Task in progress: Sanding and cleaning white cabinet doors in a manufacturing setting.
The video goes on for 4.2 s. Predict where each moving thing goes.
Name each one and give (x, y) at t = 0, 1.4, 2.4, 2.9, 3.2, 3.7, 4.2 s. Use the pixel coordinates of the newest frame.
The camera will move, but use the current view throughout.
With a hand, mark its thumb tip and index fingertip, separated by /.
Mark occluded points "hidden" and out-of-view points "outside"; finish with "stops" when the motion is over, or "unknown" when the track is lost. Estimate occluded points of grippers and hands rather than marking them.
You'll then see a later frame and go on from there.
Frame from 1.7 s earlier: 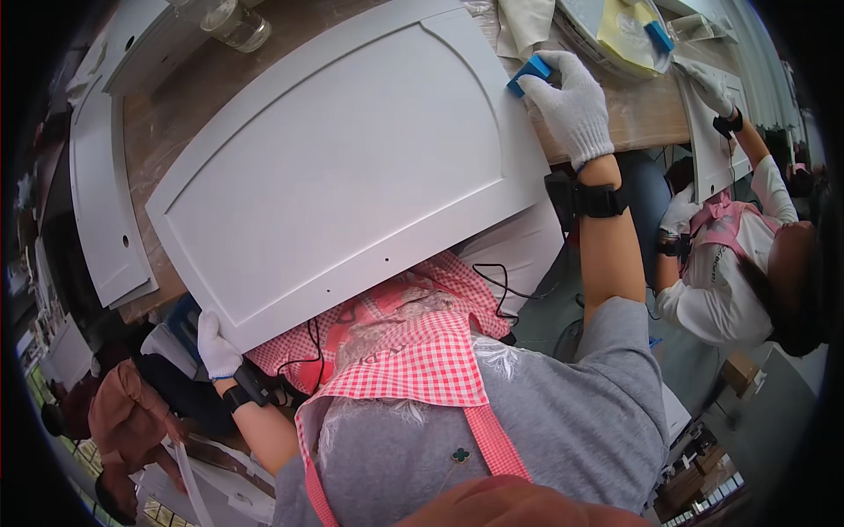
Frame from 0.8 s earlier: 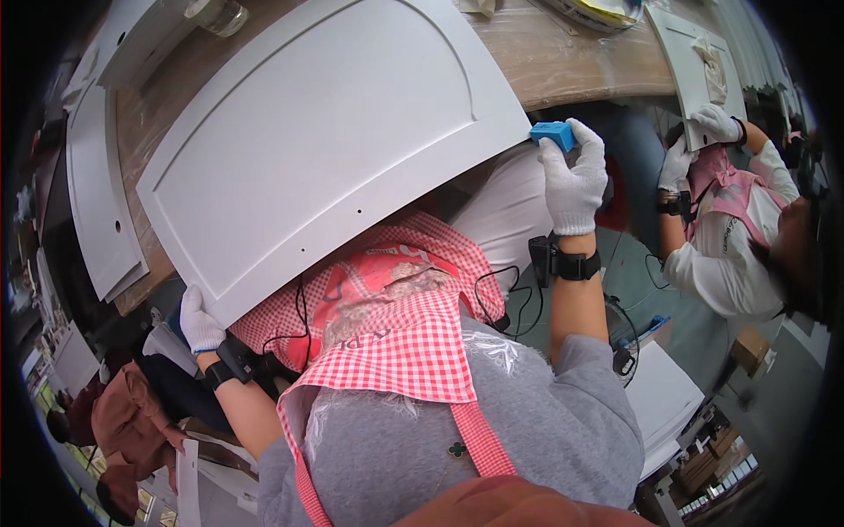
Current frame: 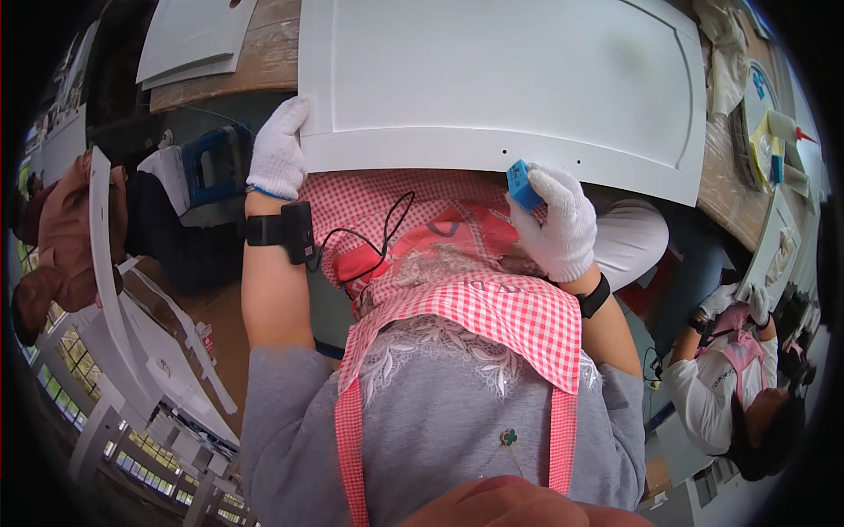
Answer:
white cabinet door: (508, 59) (538, 82) (531, 89) (529, 88) (527, 86) (538, 76) (531, 36)
blue sanding block: (524, 186) (656, 208) (641, 213) (640, 218) (668, 224) (697, 199) (662, 187)
left hand: (300, 102)/(313, 95) (276, 116)/(287, 110) (275, 115)/(279, 111) (272, 116)/(278, 112) (271, 121)/(279, 117) (269, 154)/(281, 137) (366, 48)/(371, 35)
right hand: (513, 199)/(531, 174) (641, 209)/(667, 205) (623, 207)/(656, 211) (619, 210)/(652, 213) (659, 213)/(683, 224) (701, 203)/(704, 196) (669, 189)/(667, 184)

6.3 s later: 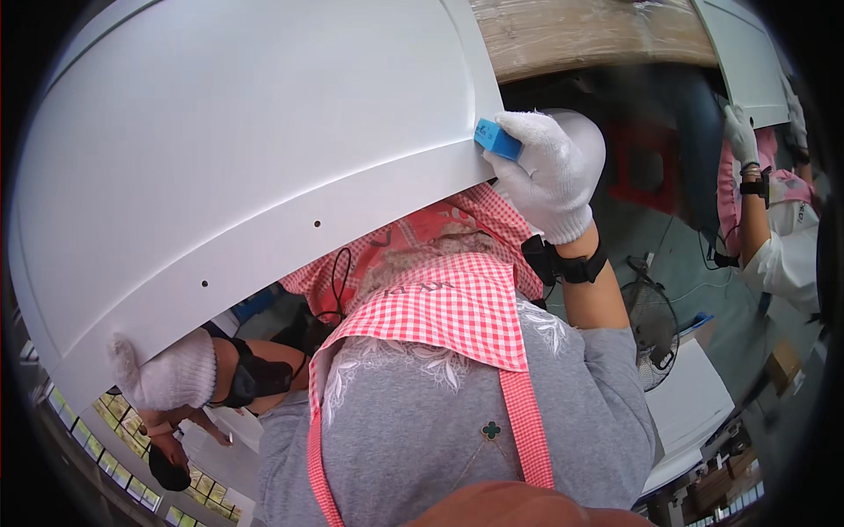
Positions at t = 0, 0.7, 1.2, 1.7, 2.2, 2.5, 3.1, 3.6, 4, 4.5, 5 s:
white cabinet door: (244, 112) (248, 130) (255, 128) (255, 123) (244, 124) (243, 122) (213, 141) (255, 178) (307, 134) (312, 110) (320, 110)
blue sanding block: (497, 140) (497, 101) (494, 49) outside outside outside outside (571, 88) (565, 118) (565, 35) (249, 45)
left hand: (112, 342)/(101, 312) (124, 351)/(117, 324) (134, 357)/(125, 324) (153, 349)/(147, 318) (169, 343)/(154, 308) (171, 343)/(158, 305) (184, 346)/(166, 304) (264, 279)/(255, 251) (296, 242)/(293, 213) (306, 211)/(307, 184) (261, 255)/(259, 234)
right hand: (496, 147)/(509, 118) (490, 117)/(500, 86) (488, 65)/(501, 34) (473, 14)/outside outside outside outside (587, 98)/(581, 72) (585, 120)/(570, 111) (573, 48)/(562, 35) (254, 66)/(246, 22)

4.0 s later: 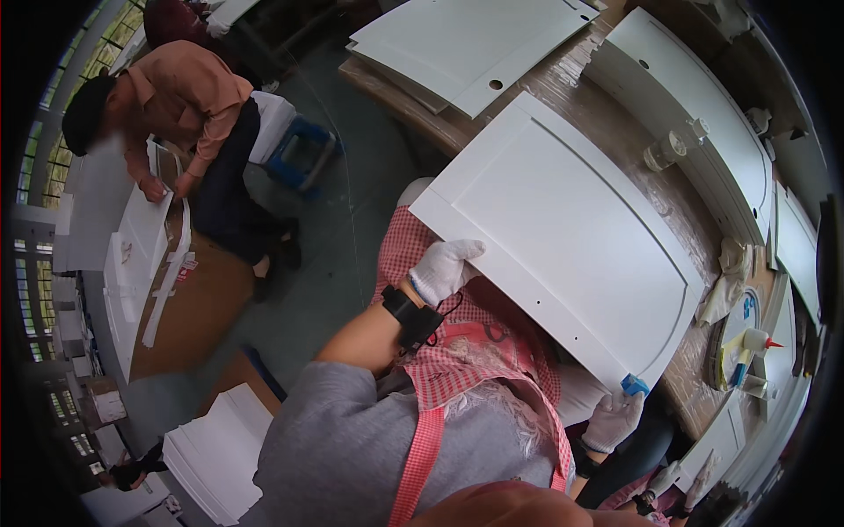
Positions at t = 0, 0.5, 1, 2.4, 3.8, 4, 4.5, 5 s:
blue sanding block: (634, 386) (667, 354) (687, 241) (650, 220) (615, 324) (612, 319) (533, 265) (628, 278)
left hand: (479, 246)/(491, 229) (499, 243)/(511, 230) (431, 201)/(445, 190) (442, 197)/(449, 190) (315, 139)/(319, 127) (362, 142)/(362, 128) (373, 156)/(373, 143) (391, 167)/(387, 154)
right hand: (642, 396)/(639, 386) (663, 363)/(663, 351) (678, 245)/(692, 225) (647, 224)/(661, 210) (613, 325)/(631, 315) (609, 318)/(627, 309) (527, 267)/(541, 249) (621, 278)/(645, 270)

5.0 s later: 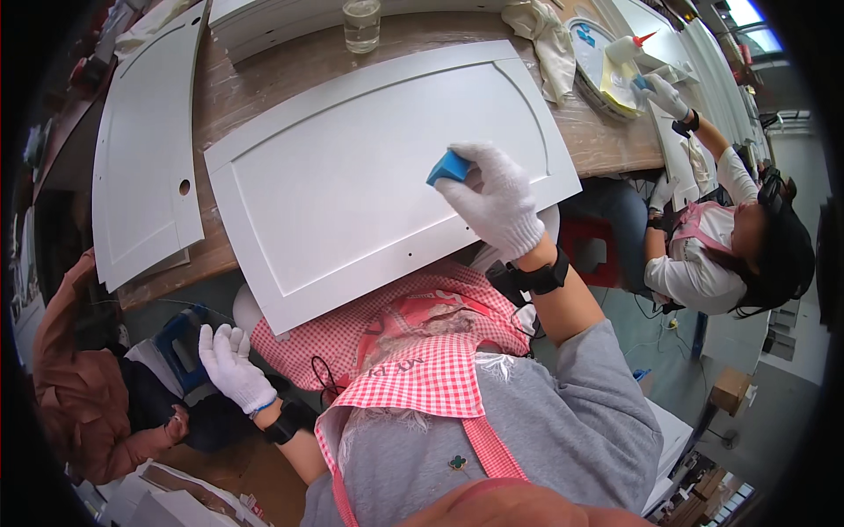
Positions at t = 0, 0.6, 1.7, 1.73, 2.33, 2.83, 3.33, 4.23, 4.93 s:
blue sanding block: (448, 169) (614, 99) hidden hidden (609, 92) stops
cream wiping cloth: (547, 46) (547, 46) (585, 70) (597, 85) (518, 95) (519, 85) (531, 109) (535, 118) (517, 104)
left hand: (218, 334)/(206, 324) (247, 298)/(242, 287) (240, 282)/(228, 285) (244, 281)/(225, 279) (389, 270)/(401, 236) (387, 276)/(399, 246) (380, 281)/(392, 246) (398, 255)/(407, 227) (399, 248)/(403, 232)
right hand: (441, 185)/(453, 150) (610, 101)/(622, 95) (578, 44)/(579, 28) (594, 59)/(593, 34) (516, 96)/(516, 87) (518, 85)/(519, 77) (567, 67)/(564, 58) (493, 48)/(497, 38) (497, 40)/(498, 37)

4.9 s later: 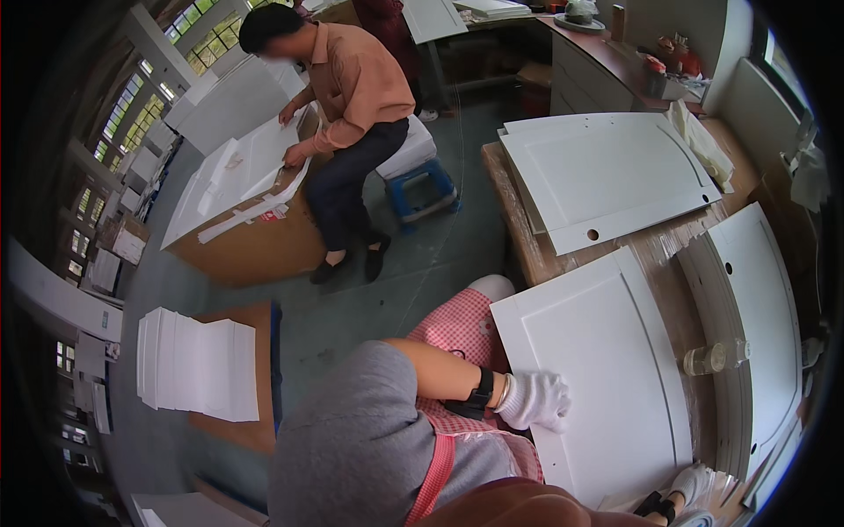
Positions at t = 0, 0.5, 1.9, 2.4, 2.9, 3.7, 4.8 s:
cream wiping cloth: (640, 498) (640, 497) (582, 460) (529, 289) (404, 129) (576, 368) (612, 248)
left hand: (538, 422)/(551, 424) (536, 422)/(553, 428) (569, 459)/(591, 456) (519, 297)/(533, 289) (386, 89)/(369, 52) (568, 401)/(595, 394) (615, 260)/(635, 252)
right hand: (696, 466)/(698, 467) (686, 478)/(694, 476) (606, 471)/(623, 461) (600, 489)/(626, 487) (593, 482)/(606, 482) (611, 489)/(632, 492) (598, 490)/(620, 492)

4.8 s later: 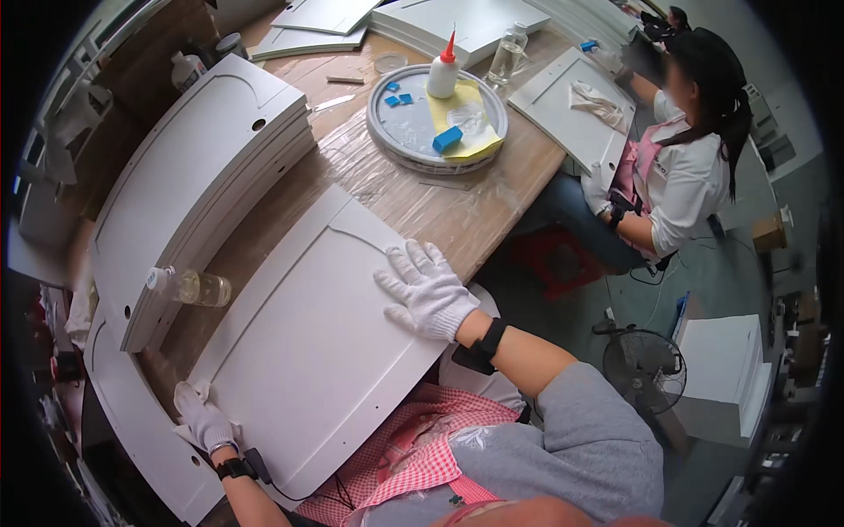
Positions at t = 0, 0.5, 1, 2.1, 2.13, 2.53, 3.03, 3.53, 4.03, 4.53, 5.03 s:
white cabinet door: (316, 349) (316, 349) (316, 349) (275, 402) (273, 390) (242, 340) (244, 323) (268, 300) (322, 378) (315, 391) (332, 383)
cream wiping cloth: (195, 408) (313, 369) (338, 341) (173, 507) (172, 503) (149, 288) (417, 53) (428, 123) (436, 178) (376, 244) (271, 444)
left hand: (202, 402)/(185, 381) (353, 364)/(303, 341) (315, 454)/(290, 439) (224, 503)/(199, 489) (217, 504)/(193, 487) (151, 407)/(133, 411) (132, 472)/(118, 467) (234, 459)/(225, 450) (286, 442)/(282, 451) (304, 480)/(309, 462) (298, 482)/(305, 463)
right hand: (391, 307)/(383, 268) (375, 317)/(366, 270) (364, 336)/(357, 333) (223, 489)/(198, 487) (216, 483)/(190, 477) (147, 326)/(122, 285) (412, 59)/(417, 50) (453, 158)/(447, 130) (433, 176)/(435, 142) (385, 273)/(381, 228) (299, 450)/(278, 438)

